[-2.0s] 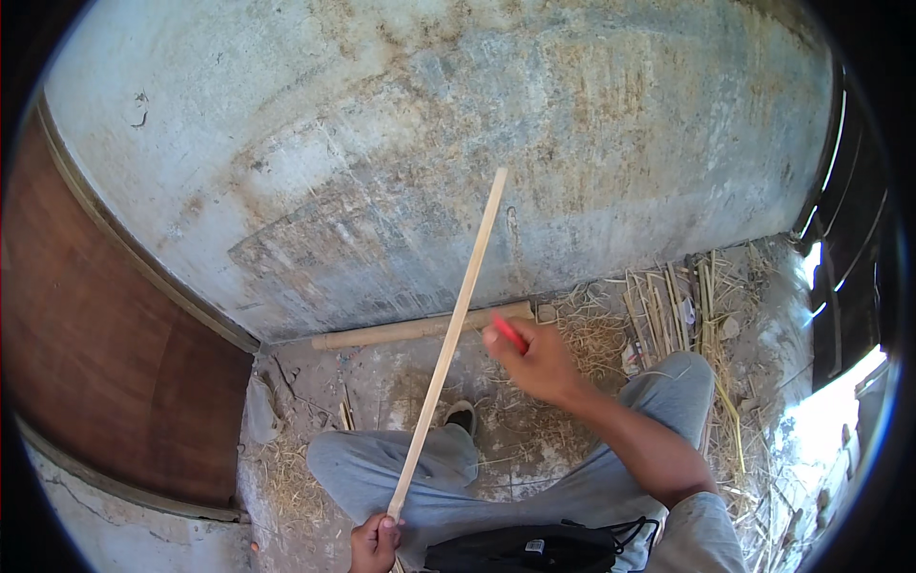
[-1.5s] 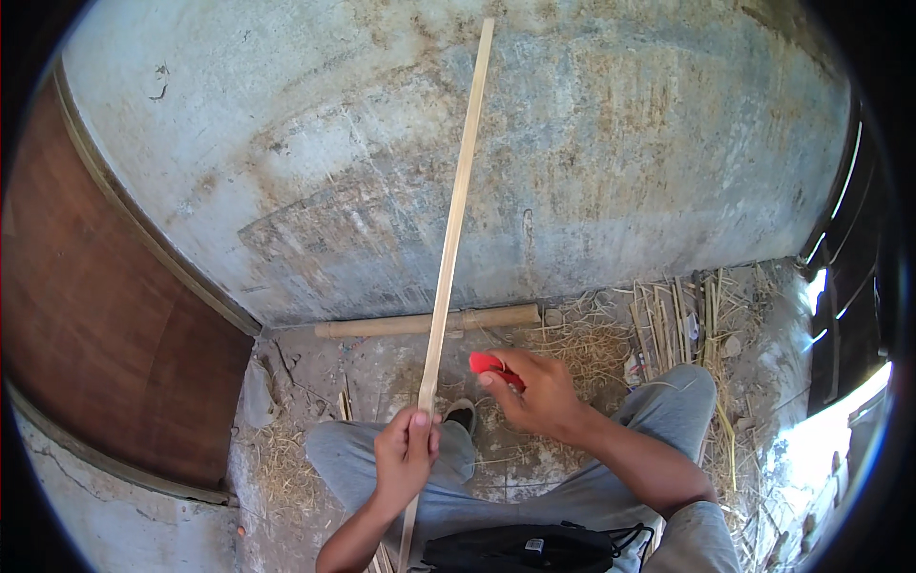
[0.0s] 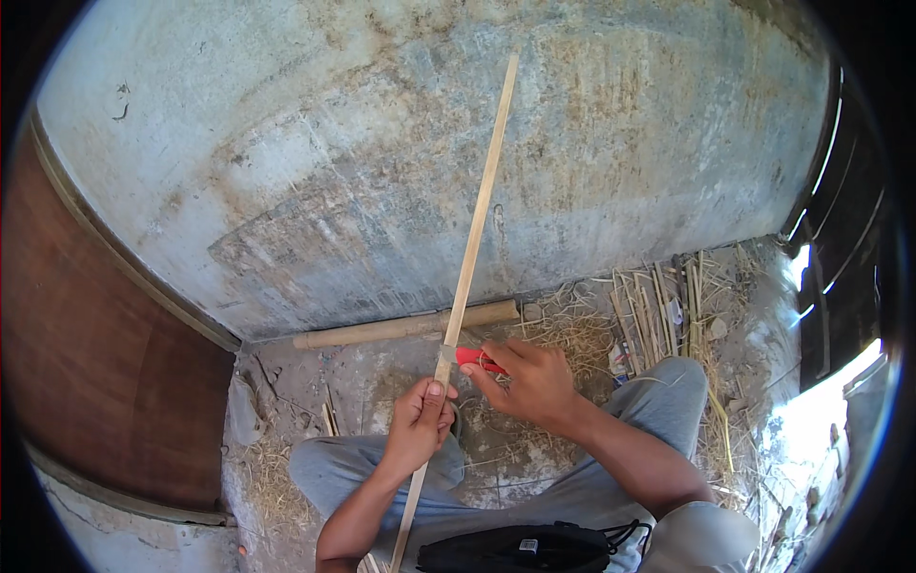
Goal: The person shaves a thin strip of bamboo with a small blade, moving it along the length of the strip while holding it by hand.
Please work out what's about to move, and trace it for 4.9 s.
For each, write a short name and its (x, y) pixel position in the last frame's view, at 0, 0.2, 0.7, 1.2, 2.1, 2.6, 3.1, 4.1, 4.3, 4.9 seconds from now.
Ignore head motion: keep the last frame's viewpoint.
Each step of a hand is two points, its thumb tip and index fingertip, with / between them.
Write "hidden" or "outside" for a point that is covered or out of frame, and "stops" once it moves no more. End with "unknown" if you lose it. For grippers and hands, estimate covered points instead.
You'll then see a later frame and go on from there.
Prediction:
long thin bamboo strip: (451, 341) (455, 335) (445, 347) (444, 348) (465, 386) (469, 385) (459, 387) (457, 393) (455, 397) (453, 411)
red utility knife: (478, 360) (479, 360) (464, 378) (462, 382) (486, 399) (486, 403) (478, 399) (492, 365) (486, 376) (488, 372)
left hand: (437, 383)/(453, 397) (432, 388)/(450, 407) (413, 415)/(423, 437) (417, 417)/(424, 441) (450, 410)/(462, 421) (449, 411)/(468, 427) (442, 408)/(453, 427) (432, 435)/(442, 456) (429, 450)/(440, 472) (424, 477)/(436, 499)
right hand: (473, 372)/(489, 351) (471, 374)/(489, 354) (460, 392)/(476, 372) (459, 394)/(475, 376) (479, 407)/(497, 399) (481, 413)/(497, 404) (473, 410)/(492, 400) (486, 375)/(507, 368) (482, 385)/(500, 376) (481, 383)/(503, 375)

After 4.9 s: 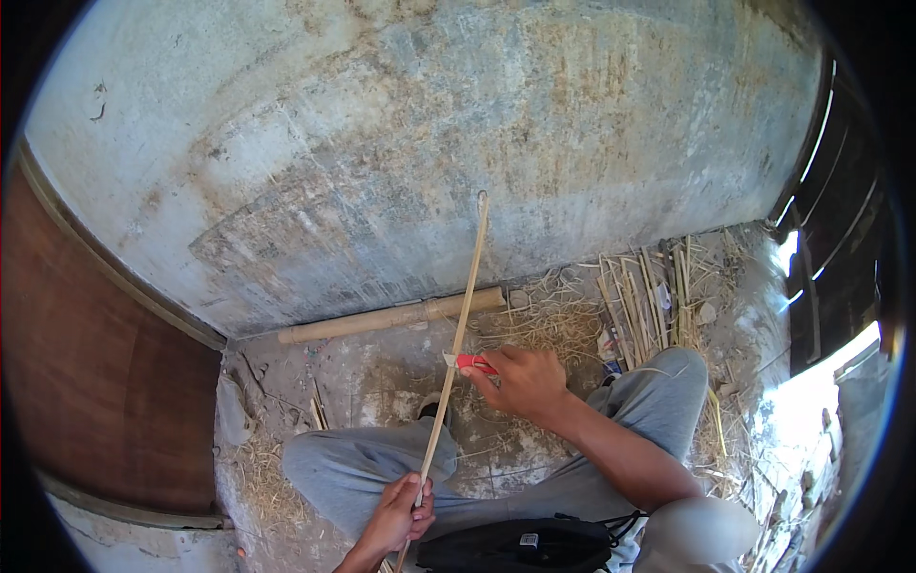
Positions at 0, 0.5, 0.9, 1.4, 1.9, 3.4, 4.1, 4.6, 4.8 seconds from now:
long thin bamboo strip: (442, 404) (444, 413) (444, 414) (442, 421) (442, 421) (400, 405) (450, 379) stops
red utility knife: (477, 362) (484, 353) (485, 349) (488, 344) (489, 342) (522, 321) (472, 391) (469, 402) (469, 402)
left hand: (417, 473)/(430, 494) (417, 481)/(430, 501) (414, 486)/(428, 506) (413, 486)/(427, 506) (408, 492)/(421, 512) (382, 502)/(393, 514) (436, 428)/(449, 436) (427, 429)/(447, 439) (426, 429)/(446, 440)
right hand: (471, 375)/(493, 365) (478, 362)/(500, 355) (478, 358)/(500, 354) (481, 352)/(502, 347) (481, 349)/(503, 345) (516, 327)/(538, 327) (467, 404)/(478, 390) (464, 415)/(476, 400) (464, 415)/(475, 401)

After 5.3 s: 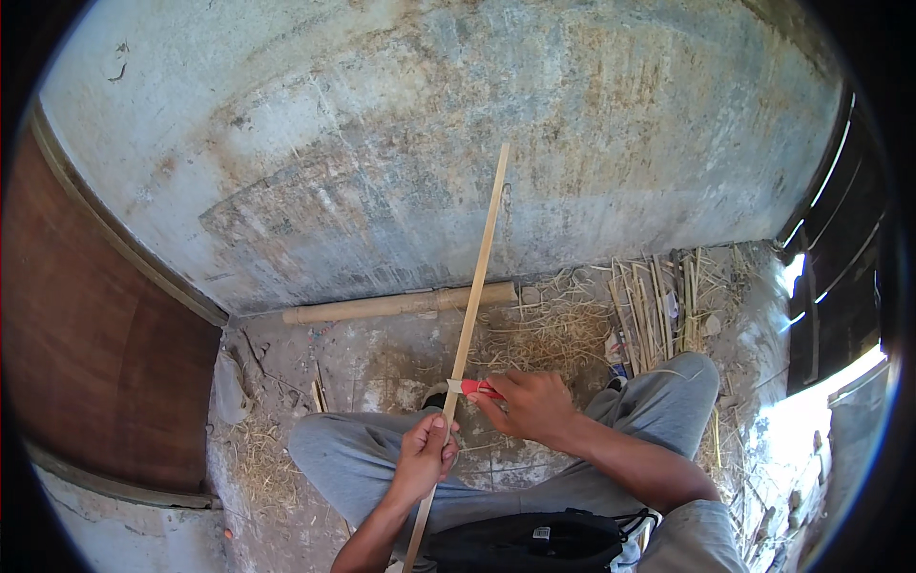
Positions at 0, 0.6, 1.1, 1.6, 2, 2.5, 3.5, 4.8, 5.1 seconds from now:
long thin bamboo strip: (458, 372) (464, 366) (463, 365) (467, 367) (467, 366) (464, 363) (472, 396) (446, 420) (393, 413)
red utility knife: (481, 388) (488, 388) (485, 384) (486, 386) (486, 390) (483, 383) (539, 312) (560, 286) (604, 268)
left hand: (441, 417)/(457, 428) (445, 418)/(462, 425) (434, 422)/(453, 437) (436, 424)/(461, 439) (449, 431)/(458, 451) (453, 427)/(453, 449) (430, 495)/(425, 506) (373, 546)/(370, 550) (352, 542)/(351, 554)
right hand: (480, 402)/(496, 386) (483, 402)/(495, 387) (481, 397)/(501, 386) (484, 399)/(498, 382) (481, 404)/(498, 389) (480, 397)/(498, 385) (529, 319)/(544, 315) (555, 289)/(568, 293) (601, 263)/(608, 278)

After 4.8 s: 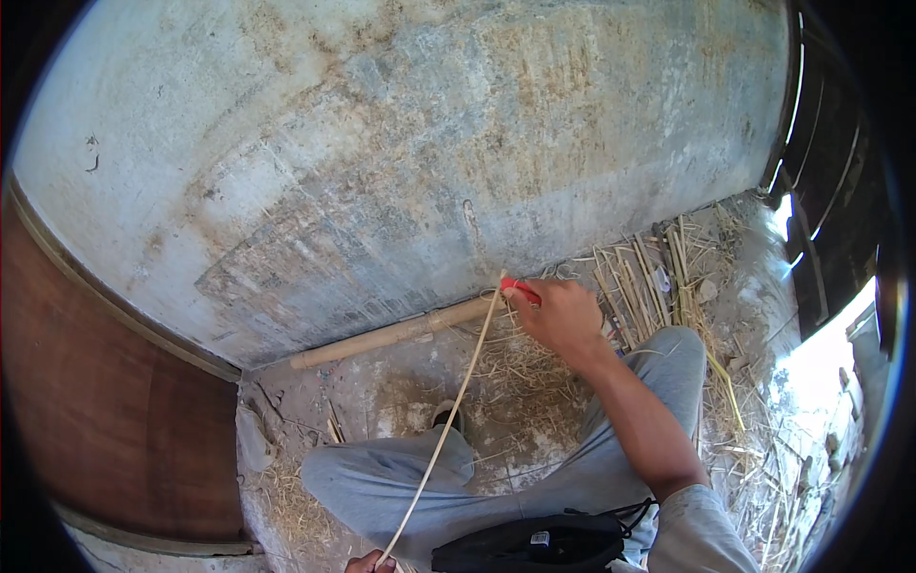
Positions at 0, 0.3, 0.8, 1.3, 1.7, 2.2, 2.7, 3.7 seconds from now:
long thin bamboo strip: (444, 434) (393, 435) (423, 351) (446, 357) (445, 357) (443, 370) stops
red utility knife: (520, 289) (563, 262) (475, 355) (477, 362) (474, 367) (470, 363) (467, 356) (471, 341)
left hand: (391, 560)/(391, 565) (371, 559)/(374, 571) (413, 414)/(427, 433) (433, 388)/(451, 405) (441, 395)/(452, 408) (445, 400)/(452, 412) (439, 404)/(445, 421) (441, 409)/(443, 418)
right hand: (514, 294)/(531, 294) (556, 258)/(570, 271) (466, 362)/(475, 350) (469, 369)/(482, 361) (466, 377)/(478, 367) (468, 372)/(482, 362) (460, 367)/(476, 354) (464, 349)/(483, 341)

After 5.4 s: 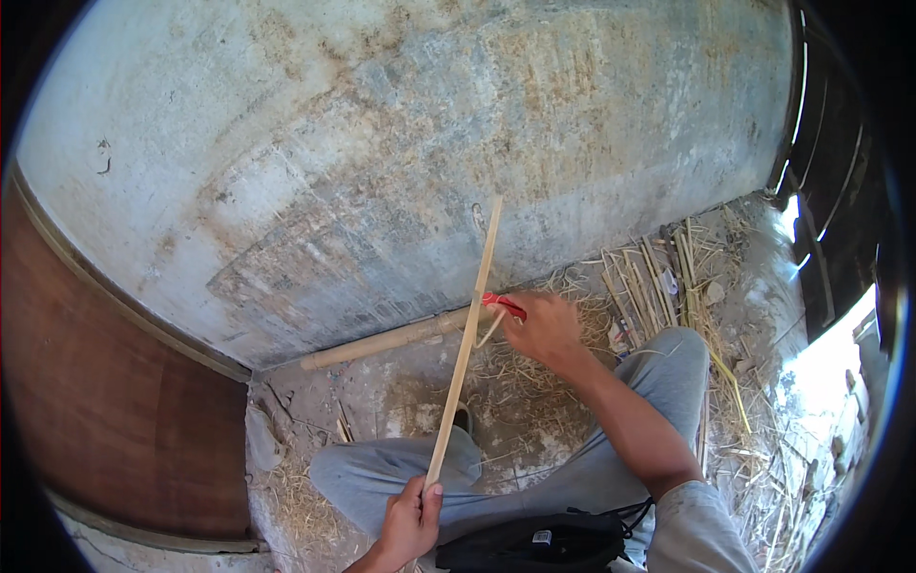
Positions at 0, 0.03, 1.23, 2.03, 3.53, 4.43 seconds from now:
long thin bamboo strip: (451, 404) (450, 404) (457, 421) (451, 439) (433, 369) (473, 364)
red utility knife: (502, 304) (501, 303) (522, 283) (565, 269) (514, 296) (505, 314)
left hand: (440, 487)/(436, 487) (439, 488)/(435, 487) (424, 534)/(424, 529) outside (416, 431)/(435, 427) (471, 397)/(468, 386)
right hand: (497, 310)/(509, 307) (496, 310)/(508, 307) (510, 287)/(520, 285) (551, 272)/(561, 287) (486, 307)/(488, 319) (478, 330)/(482, 338)

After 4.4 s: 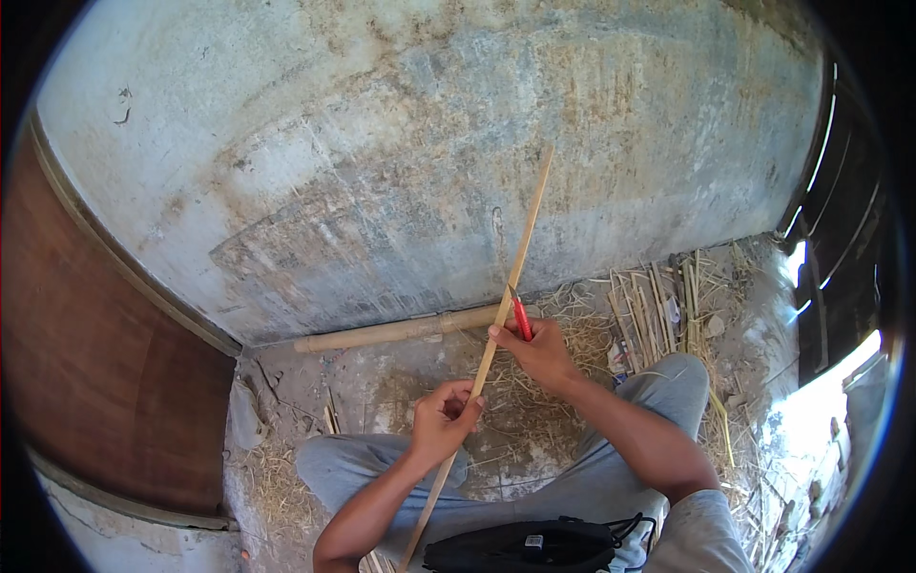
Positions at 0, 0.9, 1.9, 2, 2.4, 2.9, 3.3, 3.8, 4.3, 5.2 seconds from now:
long thin bamboo strip: (484, 367) (475, 379) (455, 375) (456, 373) (455, 369) (462, 366) (461, 370) (453, 372) (451, 377) (452, 380)
red utility knife: (522, 319) (516, 323) (511, 336) (512, 338) (505, 340) (513, 358) (521, 361) (481, 364) (481, 373) (473, 384)
left hand: (478, 399)/(476, 388) (464, 395)/(479, 391) (464, 401)/(475, 409) (463, 401)/(475, 411) (457, 399)/(472, 412) (457, 402)/(478, 419) (454, 396)/(472, 410) (460, 401)/(470, 405) (460, 401)/(467, 403) (463, 408)/(452, 401)
right hand: (494, 332)/(496, 341) (487, 342)/(490, 346) (483, 371)/(495, 336) (490, 359)/(497, 338) (496, 347)/(496, 358) (501, 343)/(495, 352) (507, 356)/(503, 366) (490, 368)/(491, 367) (482, 382)/(492, 372) (473, 400)/(492, 386)

